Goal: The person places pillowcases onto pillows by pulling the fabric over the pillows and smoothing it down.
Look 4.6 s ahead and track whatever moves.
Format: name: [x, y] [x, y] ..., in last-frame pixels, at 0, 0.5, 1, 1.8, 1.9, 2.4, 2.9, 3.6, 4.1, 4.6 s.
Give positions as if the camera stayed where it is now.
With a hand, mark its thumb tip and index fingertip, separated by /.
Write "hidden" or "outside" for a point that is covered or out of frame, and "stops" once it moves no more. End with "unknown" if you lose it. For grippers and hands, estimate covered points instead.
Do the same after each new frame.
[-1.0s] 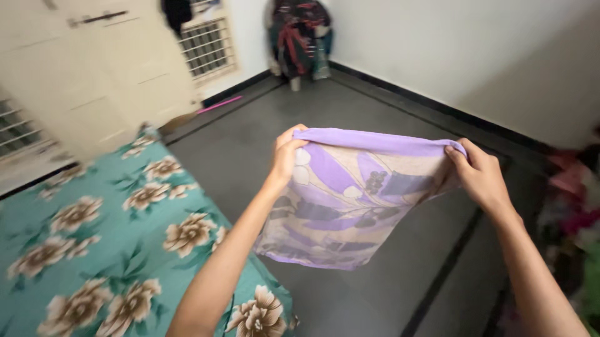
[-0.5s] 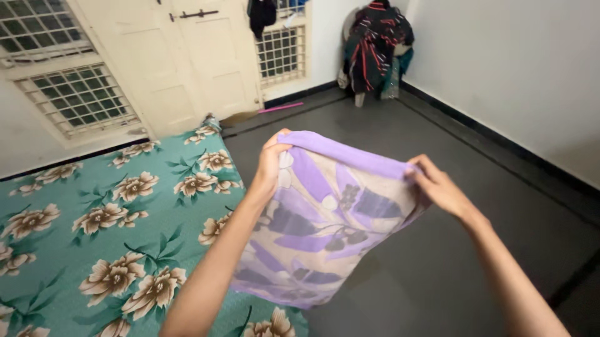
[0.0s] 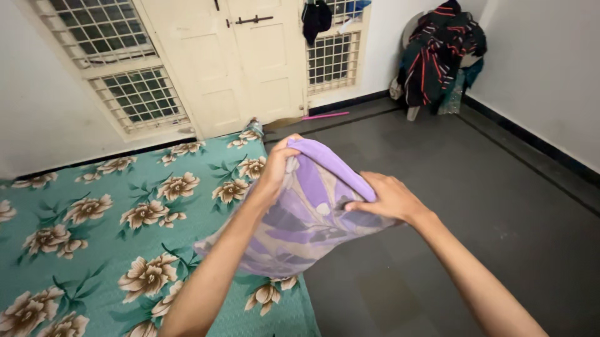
pillow in purple floral pillowcase: [302, 213] [305, 197] [303, 163] [264, 103] [263, 100] [252, 83] [235, 80] [198, 80] [183, 102] [168, 108]
left hand: [298, 152]/[305, 145] [269, 130]/[276, 126] [276, 116]/[257, 94] [258, 94]/[240, 77] [257, 91]/[235, 72] [253, 71]/[231, 69] [247, 79]/[219, 74] [193, 80]/[182, 71] [172, 105]/[166, 99] [151, 108]/[149, 108]
right hand: [347, 209]/[354, 174] [301, 168]/[300, 150] [291, 137]/[292, 131] [256, 78]/[257, 79] [253, 74]/[255, 75] [243, 65]/[243, 65] [229, 73]/[227, 73] [193, 76]/[193, 76] [180, 99]/[180, 101] [163, 103]/[163, 106]

